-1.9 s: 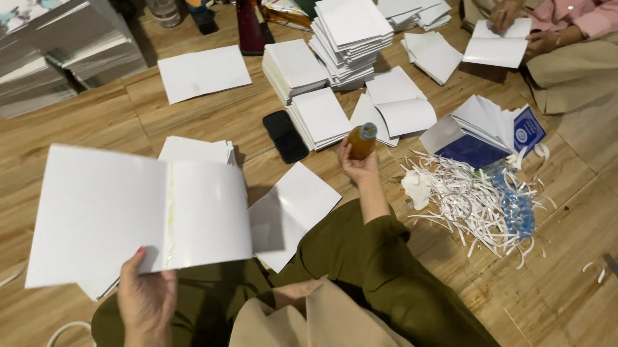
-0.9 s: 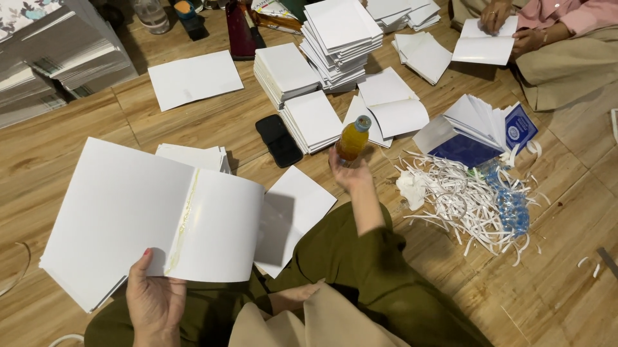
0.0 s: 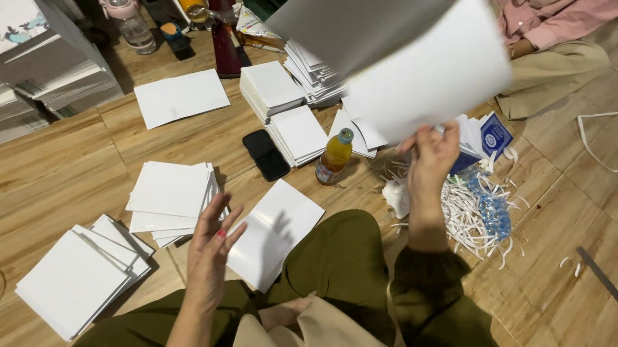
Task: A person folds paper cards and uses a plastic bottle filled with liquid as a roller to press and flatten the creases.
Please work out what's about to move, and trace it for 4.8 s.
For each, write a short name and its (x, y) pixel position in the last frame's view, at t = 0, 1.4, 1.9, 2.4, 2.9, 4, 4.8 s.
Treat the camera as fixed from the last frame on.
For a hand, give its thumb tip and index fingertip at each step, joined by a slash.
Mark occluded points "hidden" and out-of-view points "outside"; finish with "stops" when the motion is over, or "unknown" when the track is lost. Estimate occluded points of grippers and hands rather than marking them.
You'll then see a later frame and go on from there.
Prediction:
white folded paper card: (401, 53) (358, 146) stops
left hand: (226, 230)/(221, 193) (195, 258)/(189, 244) (200, 261)/(196, 248) (216, 261)/(206, 246) (217, 260)/(208, 243) (249, 246)/(233, 228) (231, 235)/(225, 238)
right hand: (422, 125)/(434, 118) (397, 169)/(402, 164) (340, 161)/(310, 166) (317, 184)/(298, 194) (363, 175)/(356, 178) (314, 187)/(315, 191) (301, 194)/(301, 197)

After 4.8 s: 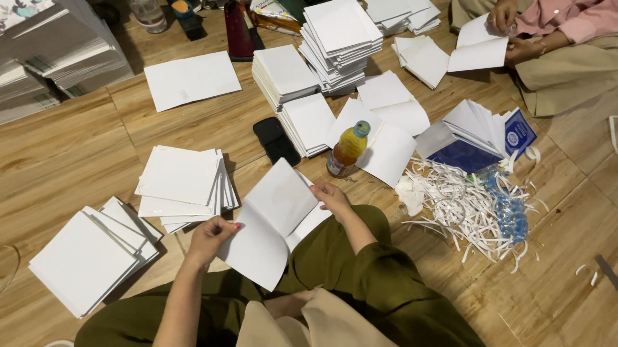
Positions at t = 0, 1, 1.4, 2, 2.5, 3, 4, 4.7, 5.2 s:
plastic bottle of amber liquid: (348, 149) (348, 149) (348, 149) (348, 149) (350, 144) (355, 156) (388, 165) (401, 161) (413, 154)
white folded paper card: (269, 223) (275, 215) (275, 210) (270, 201) (243, 212) (236, 201) (263, 232) (273, 229) (282, 221)
left hand: (240, 227)/(234, 230) (233, 233)/(222, 226) (243, 206)/(236, 197) (246, 202)/(242, 204) (234, 238)/(218, 231) (222, 232)/(217, 221) (240, 261)/(266, 251) (258, 256)/(270, 223) (265, 256)/(282, 230)
right hand: (312, 188)/(312, 191) (311, 193)/(317, 198) (316, 191)/(318, 195) (299, 191)/(303, 196) (372, 147)/(336, 146) (372, 150)/(342, 140) (358, 179)/(372, 160) (360, 172)/(385, 156) (359, 170)/(392, 148)

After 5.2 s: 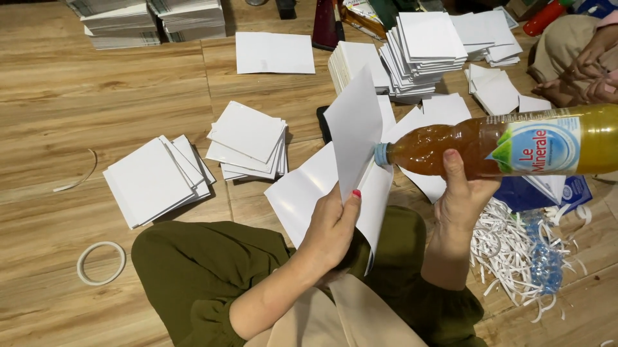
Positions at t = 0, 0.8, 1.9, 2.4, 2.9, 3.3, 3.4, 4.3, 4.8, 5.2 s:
plastic bottle of amber liquid: (507, 147) (526, 143) (518, 166) (494, 159) (493, 168) (484, 177) (478, 179) (484, 176) (470, 174) (456, 176)
white folded paper card: (365, 173) (374, 177) (370, 175) (368, 167) (359, 168) (355, 169) (353, 169) (362, 171) (347, 170) (348, 180)
left hand: (350, 193)/(363, 180) (348, 201)/(367, 210) (351, 189)/(369, 199) (354, 183)/(370, 175) (346, 173)/(355, 170) (336, 167)/(358, 173) (335, 167)/(362, 176) (324, 182)/(341, 177) (307, 183)/(317, 184) (311, 188)/(321, 190)
right hand: (446, 150)/(486, 137) (460, 146)/(503, 135) (447, 168)/(494, 149) (456, 164)/(477, 152) (437, 174)/(474, 158) (431, 190)/(468, 172) (433, 193)/(463, 175) (504, 174)/(479, 160) (501, 176)/(467, 171) (455, 173)/(446, 162)

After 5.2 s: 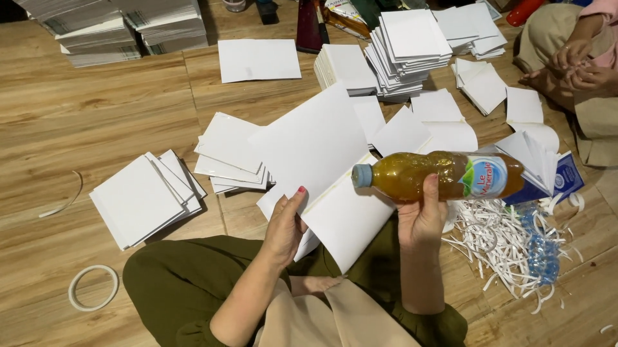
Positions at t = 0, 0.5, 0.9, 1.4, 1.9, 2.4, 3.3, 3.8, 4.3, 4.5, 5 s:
plastic bottle of amber liquid: (439, 176) (432, 180) (443, 176) (434, 183) (417, 193) (461, 173) (423, 190) (412, 197) (403, 197) (426, 183) (476, 164)
white folded paper card: (335, 185) (333, 179) (334, 179) (334, 174) (328, 171) (336, 183) (332, 171) (326, 164) (320, 158) (327, 170) (326, 182)
left hand: (298, 196)/(309, 197) (309, 200)/(325, 196) (311, 203)/(328, 197) (305, 197)/(322, 187) (297, 197)/(310, 190) (300, 201)/(318, 203) (306, 189)/(322, 180) (299, 183)/(318, 169) (292, 184)/(312, 171) (297, 187)/(319, 169) (276, 199)/(316, 199)
right hand: (439, 173)/(430, 161) (404, 177)/(415, 172) (413, 169)/(423, 168) (408, 178)/(419, 171) (396, 194)/(404, 179) (438, 161)/(449, 158) (411, 185)/(419, 171) (397, 200)/(404, 183) (389, 202)/(397, 184) (409, 181)/(422, 167) (468, 158)/(468, 146)

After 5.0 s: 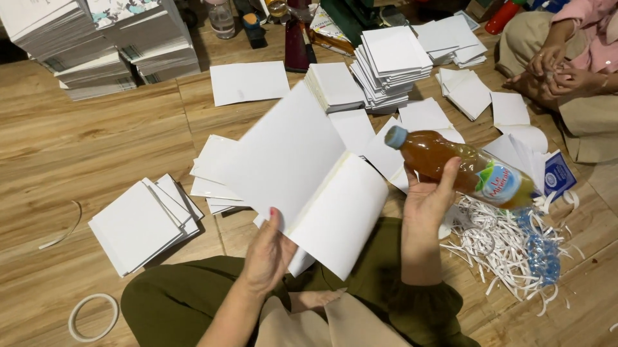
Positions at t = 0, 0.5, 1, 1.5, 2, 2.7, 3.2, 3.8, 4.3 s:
plastic bottle of amber liquid: (463, 168) (392, 182) stops
white folded paper card: (318, 193) (227, 187) (247, 175) (314, 155) outside (545, 232) (529, 233) stops
white folded paper card: (297, 258) (297, 258) (297, 258) (297, 258) (297, 258) (297, 258) (297, 258) (314, 208) (301, 212)
left hand: (269, 213)/(309, 210) (204, 206)/(208, 203) (226, 201)/(227, 198) (287, 187)/(276, 195) (323, 214)/(328, 202) (310, 257)/(317, 250) (310, 252)/(317, 249) (294, 237)/(262, 206) (279, 234)/(261, 222)
right hand: (453, 162)/(454, 151) (403, 182)/(383, 183) (402, 193)/(372, 189) (349, 221)/(355, 200) (604, 200)/outside (529, 250)/(532, 248) (494, 260)/(490, 256) (347, 233)/(348, 226) (344, 206)/(350, 196)

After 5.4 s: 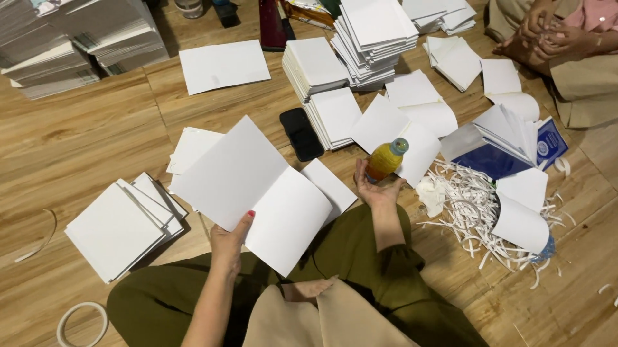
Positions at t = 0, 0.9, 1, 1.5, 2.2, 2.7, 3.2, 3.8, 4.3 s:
plastic bottle of amber liquid: (385, 161) (426, 143) (437, 139) (458, 141) (457, 140) (466, 136) (472, 136) (475, 134) (467, 137)
white folded paper card: (267, 191) (312, 185) (320, 180) (332, 175) (338, 172) (340, 175) (338, 176) stops
left hand: (252, 215)/(243, 212) (294, 206)/(307, 210) (299, 205)/(311, 204) (310, 204)/(324, 206) (318, 203)/(324, 184) (322, 205)/(334, 195) (320, 202)/(335, 205) (320, 207)/(332, 218) (320, 213)/(325, 234)
right hand: (408, 177)/(368, 167) (420, 150)/(414, 140) (421, 154)/(424, 141) (423, 157)/(440, 138) (421, 151)/(440, 140) (411, 153)/(445, 133) (411, 153)/(448, 131) (414, 148)/(451, 132) (431, 152)/(450, 130)

